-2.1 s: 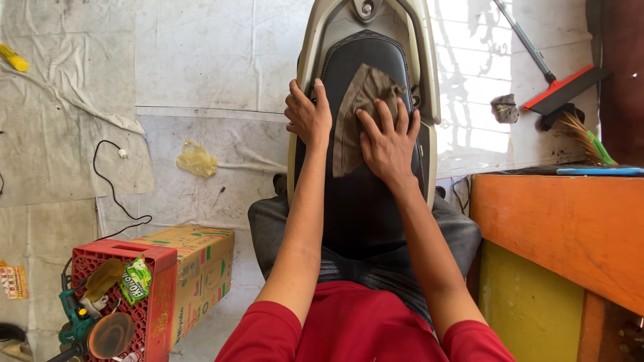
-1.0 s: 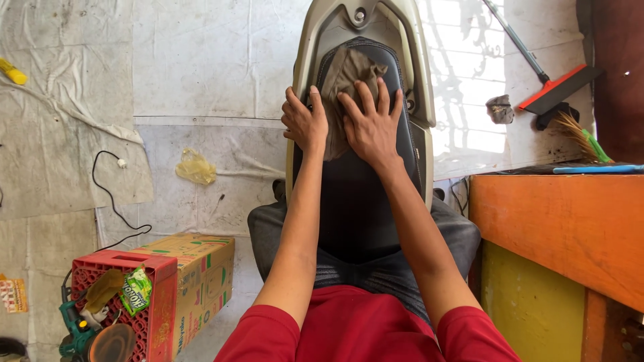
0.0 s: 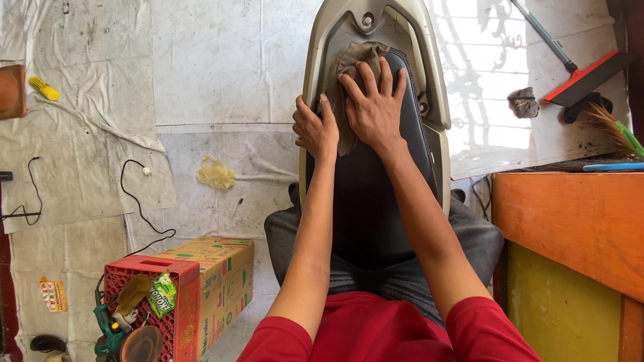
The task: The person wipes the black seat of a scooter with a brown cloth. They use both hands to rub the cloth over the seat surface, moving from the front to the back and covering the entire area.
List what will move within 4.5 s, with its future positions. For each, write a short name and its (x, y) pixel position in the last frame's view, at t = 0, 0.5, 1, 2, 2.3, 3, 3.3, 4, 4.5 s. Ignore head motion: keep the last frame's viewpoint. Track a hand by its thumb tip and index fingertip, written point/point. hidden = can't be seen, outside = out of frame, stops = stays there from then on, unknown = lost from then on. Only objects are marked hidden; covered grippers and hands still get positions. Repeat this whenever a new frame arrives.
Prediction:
brown cloth: (357, 88) (382, 148) (376, 118) (374, 152) (365, 113) (374, 130) (375, 149) (368, 95) (367, 132)
right hand: (349, 98)/(343, 76) (381, 166)/(377, 146) (371, 134)/(366, 111) (369, 162)/(369, 143) (360, 126)/(360, 99) (369, 151)/(368, 129) (370, 158)/(370, 137) (363, 121)/(363, 89) (367, 145)/(369, 122)

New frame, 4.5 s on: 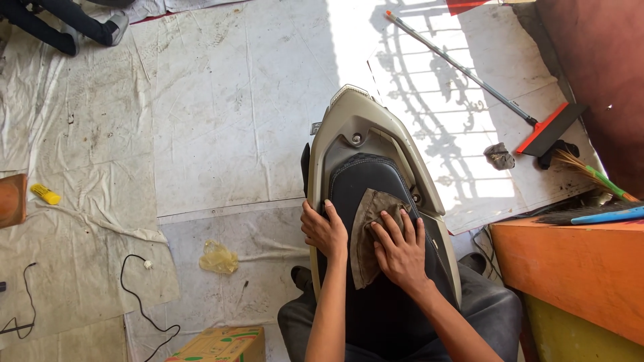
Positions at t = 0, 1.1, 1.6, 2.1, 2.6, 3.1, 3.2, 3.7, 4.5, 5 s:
brown cloth: (375, 231) (368, 239) (369, 238) (358, 234) (350, 194) (366, 213) (371, 223) (356, 189) (363, 204) (355, 184)
left hand: (328, 203)/(305, 202) (342, 238)/(320, 223) (404, 234)/(390, 207) (388, 256)/(379, 228) (376, 205)/(362, 183) (401, 234)/(394, 209) (405, 243)/(398, 219) (399, 184)/(391, 160) (398, 228)/(397, 201) (387, 184)/(375, 161)
right hand: (377, 244)/(376, 223) (369, 267)/(370, 239) (434, 233)/(440, 210) (427, 216)/(442, 195) (425, 215)/(441, 193) (426, 217)/(441, 195) (425, 217)/(440, 195) (426, 220)/(440, 198) (422, 230)/(437, 209) (424, 230)/(439, 211)

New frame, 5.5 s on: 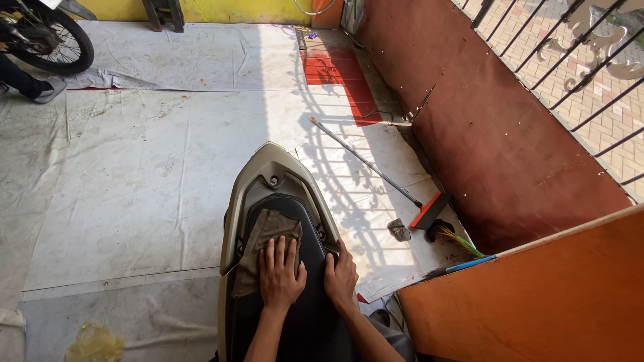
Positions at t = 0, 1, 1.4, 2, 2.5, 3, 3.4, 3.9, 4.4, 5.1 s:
brown cloth: (269, 246) (265, 252) (265, 227) (267, 252) (265, 254) (266, 244) (264, 269) (268, 230) (272, 271) (260, 263)
left hand: (300, 263)/(293, 239) (292, 271)/(283, 248) (289, 241)/(282, 220) (292, 274)/(286, 251) (289, 268)/(283, 245) (288, 269)/(284, 245) (286, 290)/(283, 265) (287, 247)/(281, 226) (290, 290)/(288, 267) (277, 286)/(270, 264)

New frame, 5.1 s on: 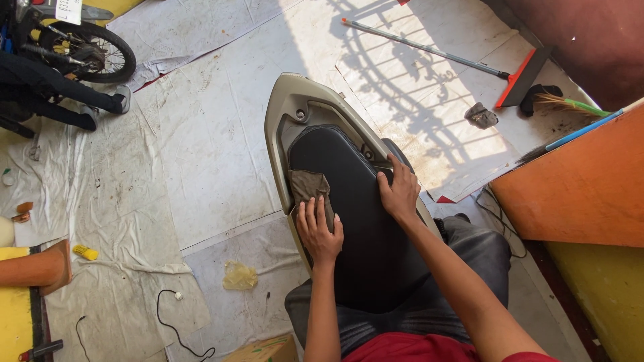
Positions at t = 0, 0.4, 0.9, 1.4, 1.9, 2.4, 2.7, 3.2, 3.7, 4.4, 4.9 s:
brown cloth: (311, 198) (305, 173) (309, 181) (302, 168) (310, 187) (307, 168) (307, 171) (307, 196) (302, 166) (305, 165) (310, 189)
left hand: (335, 214)/(320, 196) (322, 175)/(305, 158) (332, 198)/(317, 178) (320, 174)/(304, 154) (333, 205)/(318, 185) (322, 172)/(308, 152) (328, 181)/(311, 163) (325, 197)/(308, 183) (327, 175)/(310, 157) (324, 166)/(308, 146) (337, 204)/(321, 185)

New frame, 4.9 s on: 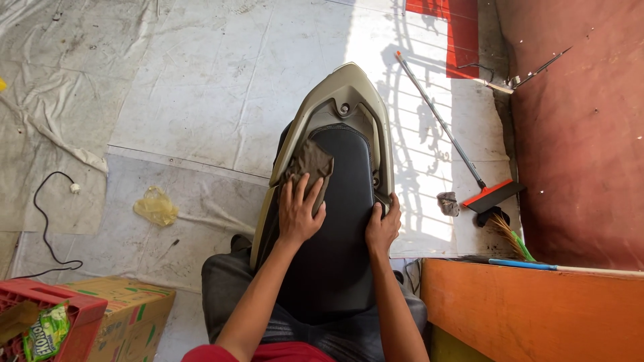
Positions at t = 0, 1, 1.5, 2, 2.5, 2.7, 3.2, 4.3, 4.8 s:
brown cloth: (308, 175) (306, 173) (315, 148) (312, 150) (318, 161) (319, 161) (325, 149) (330, 151) (343, 144)
left hand: (322, 203)/(321, 178) (323, 205)/(319, 185) (337, 164)/(338, 136) (338, 183)/(334, 147) (341, 200)/(335, 168) (342, 198)/(334, 167) (344, 191)/(337, 155) (352, 189)/(349, 155) (366, 175)/(368, 143)
right hand: (378, 204)/(393, 192) (378, 203)/(394, 192) (378, 206)/(395, 193) (373, 207)/(389, 195) (378, 206)/(396, 196) (380, 208)/(398, 197) (382, 206)/(400, 195) (379, 230)/(388, 221) (380, 232)/(388, 223)

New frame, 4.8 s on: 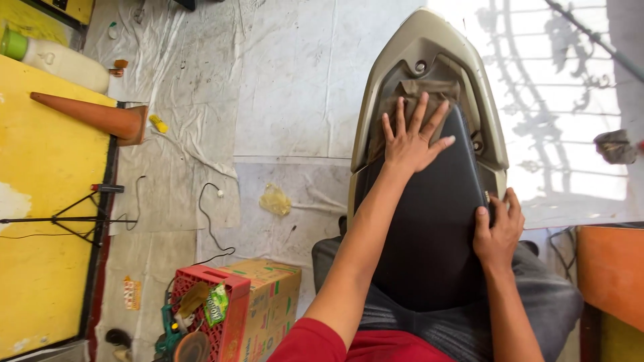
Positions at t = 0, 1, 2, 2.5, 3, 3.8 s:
brown cloth: (416, 113) (403, 160) (395, 136) (401, 117) (404, 124) (410, 119)
left hand: (451, 141)/(446, 104) (436, 180)/(439, 152) (434, 161)/(424, 135) (384, 166)/(377, 145) (374, 170)/(359, 159) (375, 171)/(362, 158)
right hand: (478, 206)/(489, 194) (475, 206)/(484, 195) (438, 196)/(461, 170) (407, 109)/(416, 79) (415, 151)/(422, 126) (408, 129)/(422, 91)

